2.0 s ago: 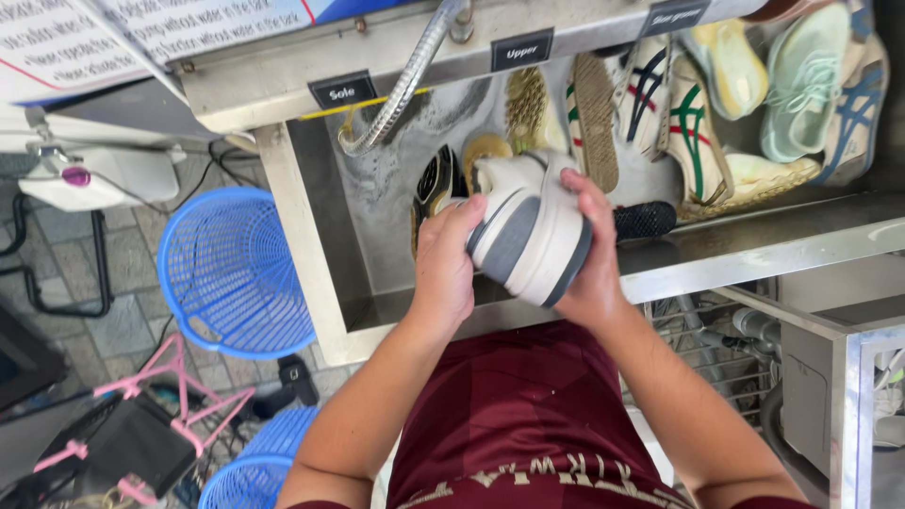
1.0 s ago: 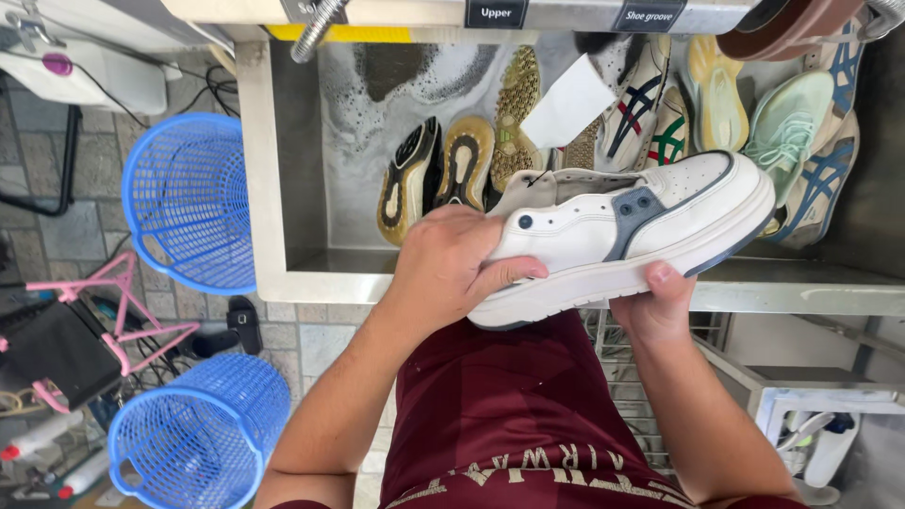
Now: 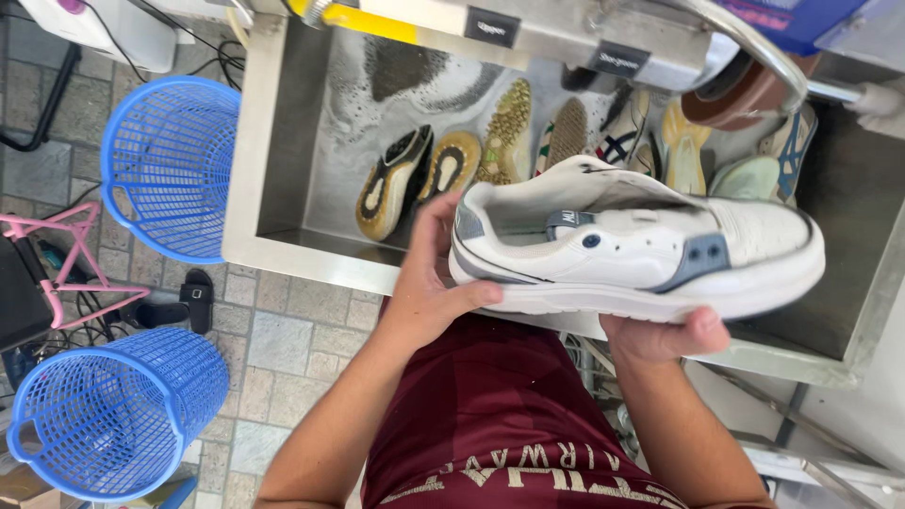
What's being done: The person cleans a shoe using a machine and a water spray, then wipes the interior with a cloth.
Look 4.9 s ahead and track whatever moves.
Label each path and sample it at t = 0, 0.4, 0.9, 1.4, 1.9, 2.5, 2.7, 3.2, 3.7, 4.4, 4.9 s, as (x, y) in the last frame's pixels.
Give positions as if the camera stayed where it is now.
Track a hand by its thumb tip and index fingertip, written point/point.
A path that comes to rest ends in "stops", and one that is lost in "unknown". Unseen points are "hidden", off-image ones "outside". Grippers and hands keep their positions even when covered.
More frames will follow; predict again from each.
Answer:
white and grey-blue MLB sneaker: (636, 247) (357, 185) (259, 127) (241, 92) (186, 115) (339, 166) (394, 178) (581, 229) (623, 225) (634, 204) (595, 211)
left hand: (498, 294)/(466, 197) (248, 198)/(287, 145) (205, 159)/(248, 102) (187, 129)/(208, 73) outside/(109, 2) (148, 135)/(125, 100) (248, 175)/(232, 143) (474, 277)/(458, 168) (527, 285)/(504, 185) (537, 256)/(527, 152) (553, 267)/(527, 222)
right hand: (708, 316)/(667, 208) (432, 283)/(449, 167) (290, 275)/(335, 161) (265, 239)/(286, 159) (294, 224)/(321, 119) (426, 202)/(446, 158) (483, 221)/(504, 176) (726, 233)/(705, 190) (769, 209)/(738, 169) (781, 213)/(740, 152) (605, 237)/(636, 195)

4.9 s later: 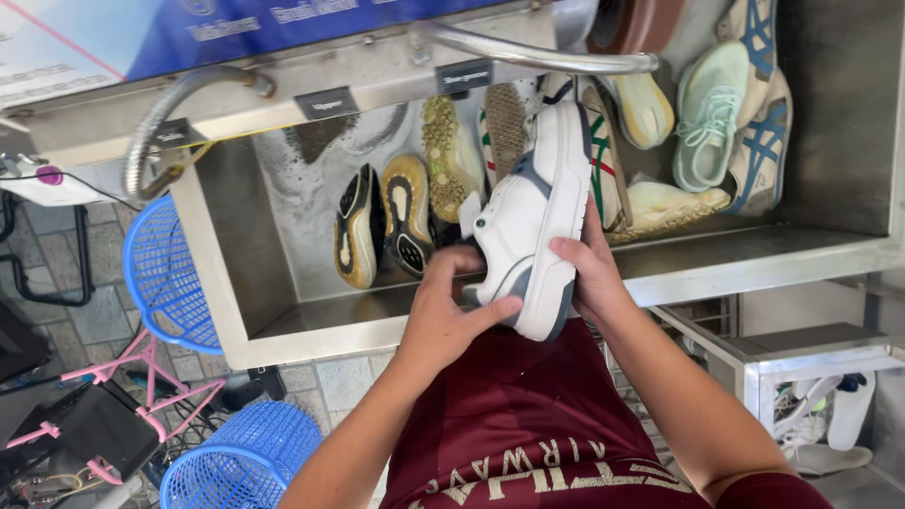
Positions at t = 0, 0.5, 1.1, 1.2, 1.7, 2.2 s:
white and grey-blue MLB sneaker: (534, 219) (598, 206) (677, 199) (701, 152) (651, 96) (617, 94)
cream sneaker with green and red stripes: (605, 163) (605, 163) (605, 163) (605, 163) (576, 122) (542, 140)
left hand: (510, 296)/(472, 255) (560, 171)/(608, 183) (632, 179)/(628, 163) (647, 184)/(644, 147) (612, 174)/(602, 148) (558, 205)/(563, 188)
right hand: (552, 244)/(575, 179) (667, 265)/(667, 251) (706, 229)/(689, 196) (708, 203)/(694, 171) (658, 162)/(653, 143) (597, 121)/(605, 109)

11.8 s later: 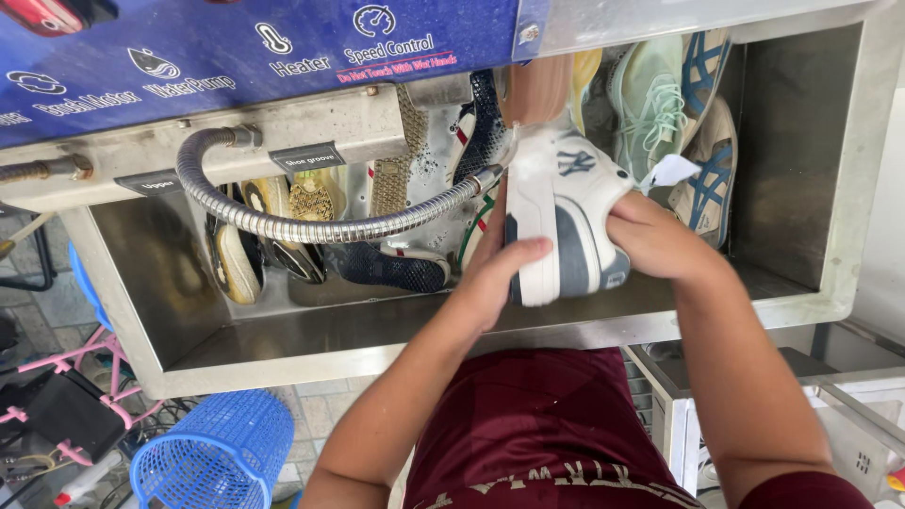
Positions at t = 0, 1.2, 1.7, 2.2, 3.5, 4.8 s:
white and grey-blue MLB sneaker: (566, 212) (570, 155) (572, 163) (553, 194) (561, 221) (558, 221)
left hand: (540, 247)/(515, 176) (556, 211)/(507, 119) (566, 222)/(537, 140) (565, 226)/(539, 159) (557, 214)/(552, 186) (553, 276)/(506, 171)
right hand: (590, 228)/(564, 202) (589, 166)/(591, 126) (597, 137)/(596, 123) (585, 106)/(569, 109) (578, 109)/(551, 104) (605, 235)/(612, 214)

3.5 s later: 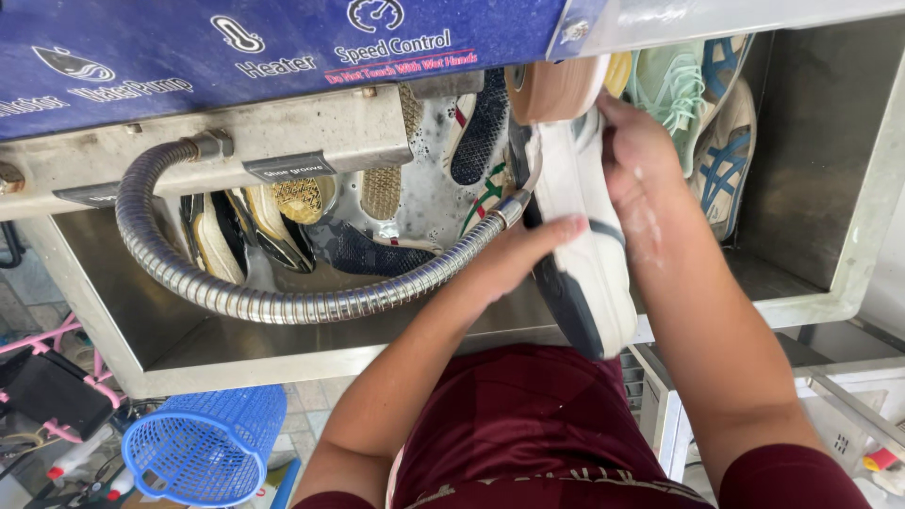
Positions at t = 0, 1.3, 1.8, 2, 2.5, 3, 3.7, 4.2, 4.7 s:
white and grey-blue MLB sneaker: (577, 226) (582, 240) (591, 242) (579, 217) (583, 215) (589, 219) (585, 236) (590, 320) (571, 291)
left hand: (577, 227)/(569, 188) (572, 298)/(525, 183) (537, 232)/(547, 204) (570, 275)/(537, 160) (576, 214)/(522, 132) (562, 164)/(527, 122) (579, 233)/(562, 161) (549, 359)/(540, 306) (563, 346)/(524, 230)
right hand: (601, 100)/(570, 93) (635, 260)/(642, 234) (621, 289)/(643, 255) (618, 218)/(630, 195) (606, 110)/(605, 114) (596, 90)/(597, 97) (605, 151)/(626, 131) (606, 359)/(648, 331) (596, 331)/(613, 285)

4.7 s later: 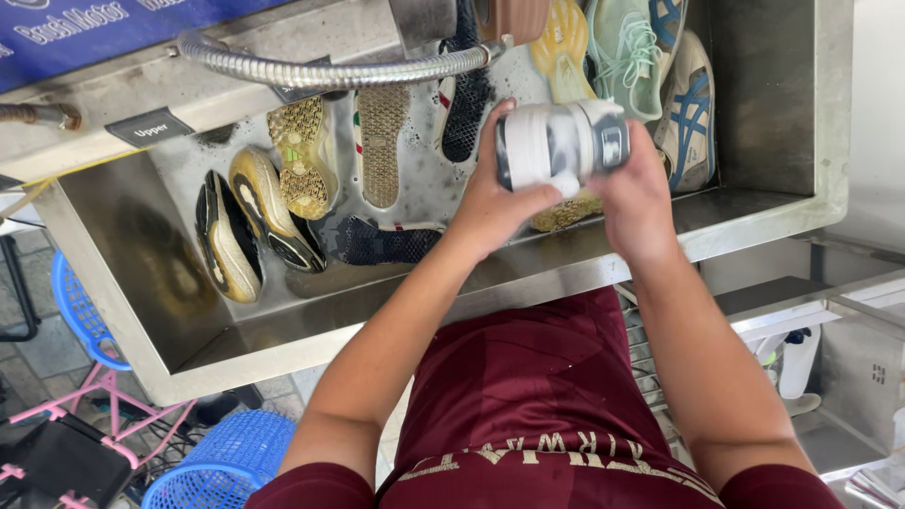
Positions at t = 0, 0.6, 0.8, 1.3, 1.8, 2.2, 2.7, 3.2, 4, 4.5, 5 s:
white and grey-blue MLB sneaker: (561, 144) (545, 53) (541, 58) (567, 95) (575, 121) (562, 80) (554, 54) (567, 61) (567, 88) (575, 127) (581, 132)
left hand: (565, 198)/(510, 101) (551, 101)/(486, 44) (548, 102)/(491, 37) (544, 137)/(514, 91) (541, 112)/(524, 105) (492, 55)/(533, 52) (481, 28)/(510, 21) (493, 44)/(528, 35) (503, 65)/(501, 70) (534, 91)/(482, 72) (552, 78)/(495, 55)
right hand: (592, 177)/(597, 128) (582, 12)/(572, 6) (577, 10)/(567, 3) (626, 108)/(629, 98) (620, 168)/(629, 165) (569, 106)/(581, 66) (557, 40)/(560, 23) (577, 81)/(587, 48) (587, 123)/(580, 94) (661, 188)/(634, 151) (560, 131)/(531, 124)

